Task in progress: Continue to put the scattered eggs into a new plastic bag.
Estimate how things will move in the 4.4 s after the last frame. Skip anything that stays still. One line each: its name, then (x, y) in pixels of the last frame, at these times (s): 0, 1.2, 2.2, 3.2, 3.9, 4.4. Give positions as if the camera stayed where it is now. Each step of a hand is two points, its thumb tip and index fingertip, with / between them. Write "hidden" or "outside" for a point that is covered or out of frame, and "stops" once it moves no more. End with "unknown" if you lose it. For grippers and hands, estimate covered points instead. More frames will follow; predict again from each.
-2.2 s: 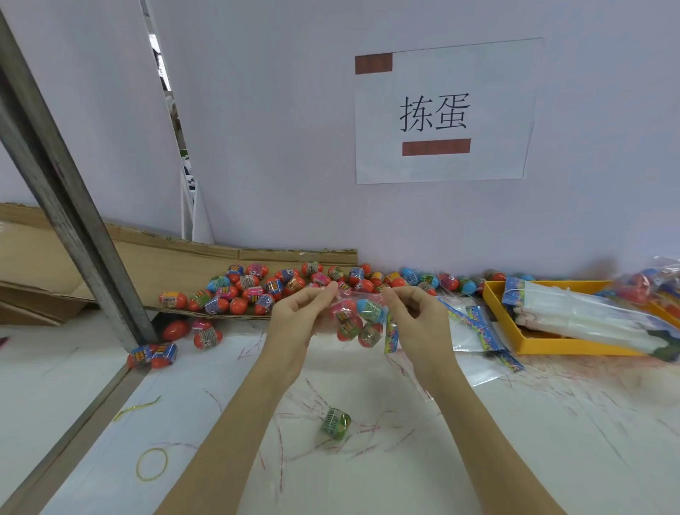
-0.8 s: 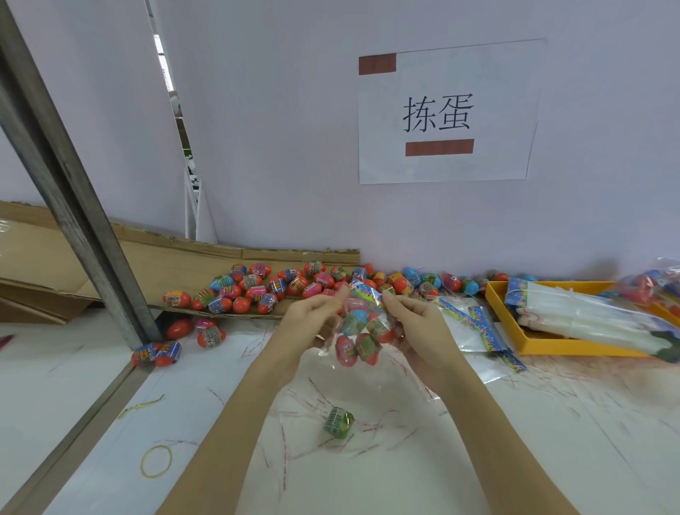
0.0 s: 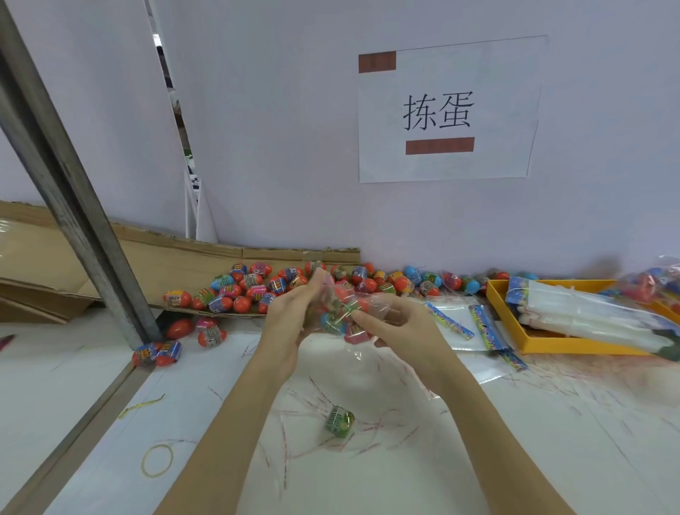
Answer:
clear bag full of toy eggs: (344, 311) (344, 304) (349, 303) (340, 302) (323, 298) (352, 313)
left hand: (322, 271)/(336, 285) (304, 274)/(312, 280) (314, 287)/(327, 280) (305, 270)/(318, 283) (288, 268)/(305, 281) (304, 268)/(329, 293)
right hand: (356, 309)/(356, 305) (373, 282)/(358, 291) (380, 300)/(366, 293) (361, 294)/(361, 292) (352, 310)/(348, 324) (378, 300)/(372, 305)

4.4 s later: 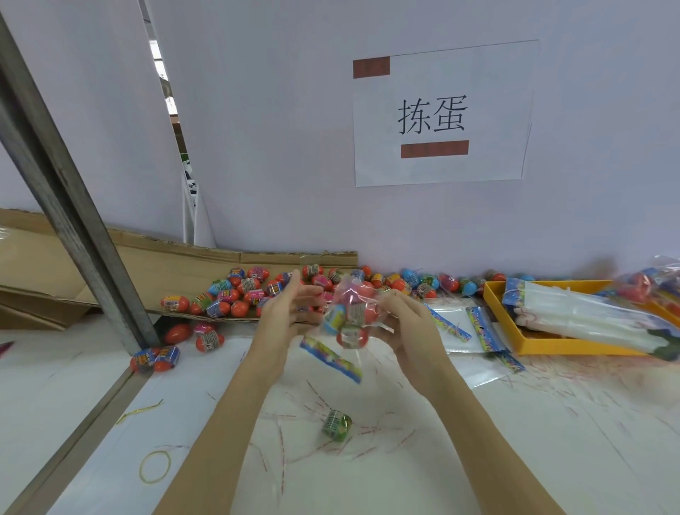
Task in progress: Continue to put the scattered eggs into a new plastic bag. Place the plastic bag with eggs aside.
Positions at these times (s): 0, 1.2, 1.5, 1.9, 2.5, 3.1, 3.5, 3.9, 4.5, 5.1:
clear bag full of toy eggs: (348, 316) (324, 311) (337, 315) (451, 210) (591, 274) stops
clear plastic bag with blue header: (447, 329) (447, 329) (447, 329) (447, 329) (411, 331) (369, 314) (353, 310) (366, 323) (412, 299) (372, 315)
left hand: (300, 272)/(326, 296) (298, 282)/(302, 290) (311, 284)/(316, 291) (287, 282)/(291, 288) (309, 289)/(311, 302) (356, 308)/(353, 304) (344, 300)/(336, 304) (365, 320)/(359, 315) (361, 334)/(372, 314) (319, 329)/(351, 286)
right hand: (375, 303)/(368, 308) (361, 303)/(357, 316) (346, 311)/(341, 327) (484, 257)/(447, 249) (412, 317)/(419, 314) (367, 319)/(362, 325) (394, 289)/(397, 270) (379, 295)/(390, 274) (443, 282)/(443, 279) (411, 291)/(411, 270)

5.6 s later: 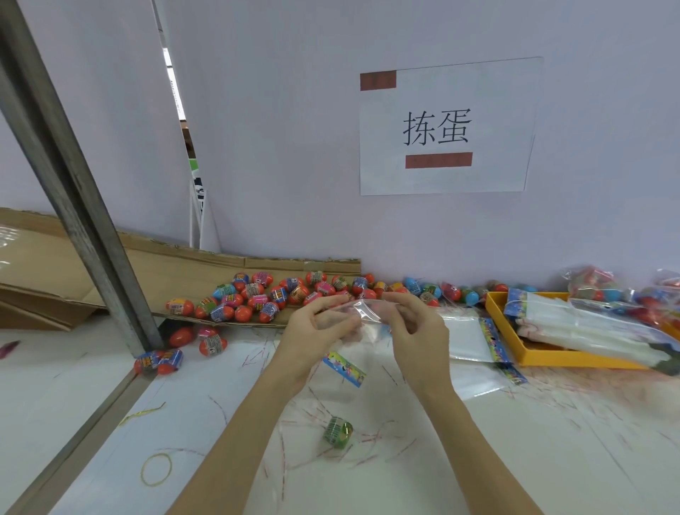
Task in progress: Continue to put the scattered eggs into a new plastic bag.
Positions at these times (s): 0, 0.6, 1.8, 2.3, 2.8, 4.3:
clear plastic bag with blue header: (359, 333) (356, 333) (355, 335) (352, 323) (352, 321) (318, 311)
left hand: (362, 319)/(349, 300) (360, 325)/(357, 315) (355, 318)/(342, 331) (356, 315)/(345, 317) (342, 313)/(339, 312) (323, 306)/(316, 314)
right hand: (386, 305)/(382, 295) (366, 313)/(372, 298) (372, 309)/(382, 295) (366, 311)/(360, 317) (377, 309)/(377, 309) (363, 305)/(357, 303)

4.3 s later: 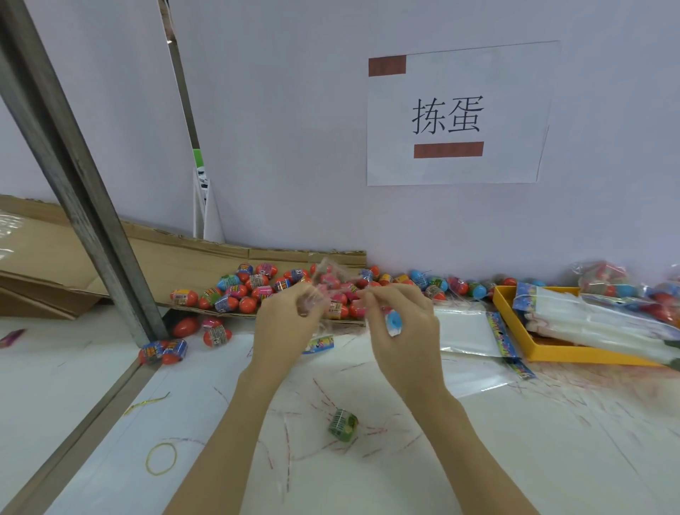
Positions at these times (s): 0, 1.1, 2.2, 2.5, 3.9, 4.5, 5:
clear plastic bag with blue header: (324, 303) (356, 336) (347, 337) (347, 345) (349, 307) (349, 321) (348, 318)
red toy egg with printed wrapper: hidden (398, 322) (336, 322) (337, 330) (328, 318) hidden hidden
red toy egg with pink wrapper: hidden hidden hidden hidden (391, 287) (383, 296) (369, 303)
left hand: (329, 297)/(321, 306) (368, 327)/(366, 321) (361, 324)/(358, 315) (358, 330)/(360, 325) (365, 310)/(349, 302) (364, 324)/(353, 289) (348, 303)/(346, 288)
right hand: (369, 297)/(363, 295) (379, 311)/(378, 295) (354, 314)/(351, 300) (348, 315)/(336, 319) (388, 292)/(394, 265) (384, 299)/(372, 279) (364, 306)/(373, 290)

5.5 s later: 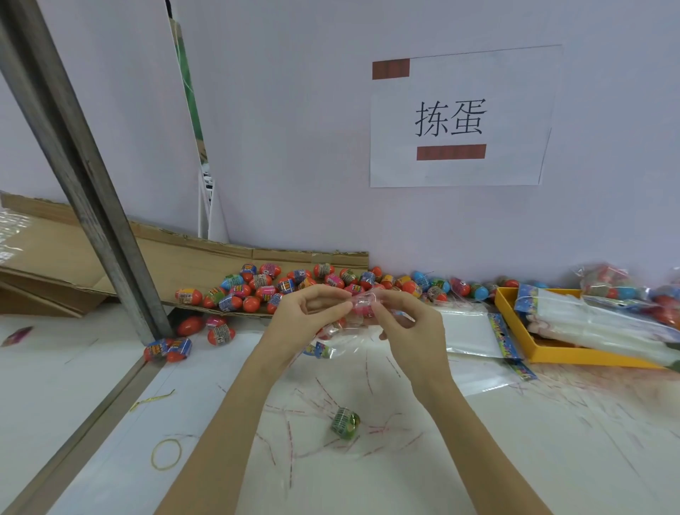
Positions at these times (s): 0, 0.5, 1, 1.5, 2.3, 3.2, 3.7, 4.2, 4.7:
clear plastic bag with blue header: (346, 324) (339, 328) (333, 334) (344, 322) (341, 295) (334, 294) (336, 289) (351, 301) (354, 308)
red toy egg with pink wrapper: (363, 307) (356, 315) (352, 322) hidden hidden hidden hidden hidden hidden
left hand: (349, 303)/(351, 294) (342, 295)/(345, 301) (341, 294)/(346, 300) (352, 310)/(346, 295) (343, 288)/(353, 289) (333, 281)/(355, 287) (343, 281)/(363, 287) (324, 285)/(326, 284) (357, 293)/(344, 278)
right hand: (376, 304)/(375, 291) (367, 311)/(360, 297) (346, 333)/(344, 308) (361, 307)/(367, 297) (358, 309)/(363, 301) (346, 321)/(342, 301) (351, 319)/(346, 304) (373, 308)/(372, 295) (370, 302)/(380, 283)

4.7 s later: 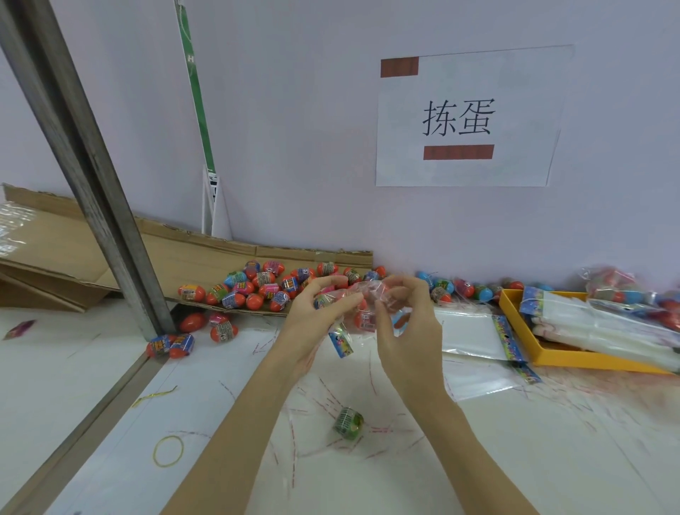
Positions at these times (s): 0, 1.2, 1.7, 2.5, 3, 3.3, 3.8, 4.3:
clear plastic bag with blue header: (359, 308) (342, 327) (366, 309) (359, 323) (351, 330) (339, 318) (356, 328) (363, 333)
red toy egg with blue wrapper: hidden hidden (396, 302) (365, 303) (342, 314) (327, 310) hidden hidden
left hand: (362, 292)/(349, 278) (355, 308)/(353, 318) (371, 317)/(369, 311) (373, 310)/(371, 300) (363, 313)/(362, 312) (348, 307)/(339, 313) (361, 320)/(361, 316) (368, 323)/(370, 318)
right hand: (375, 302)/(386, 283) (369, 328)/(356, 302) (397, 298)/(400, 284) (379, 300)/(377, 287) (369, 310)/(354, 295) (393, 311)/(375, 305) (376, 329)/(362, 303) (383, 321)/(380, 304)

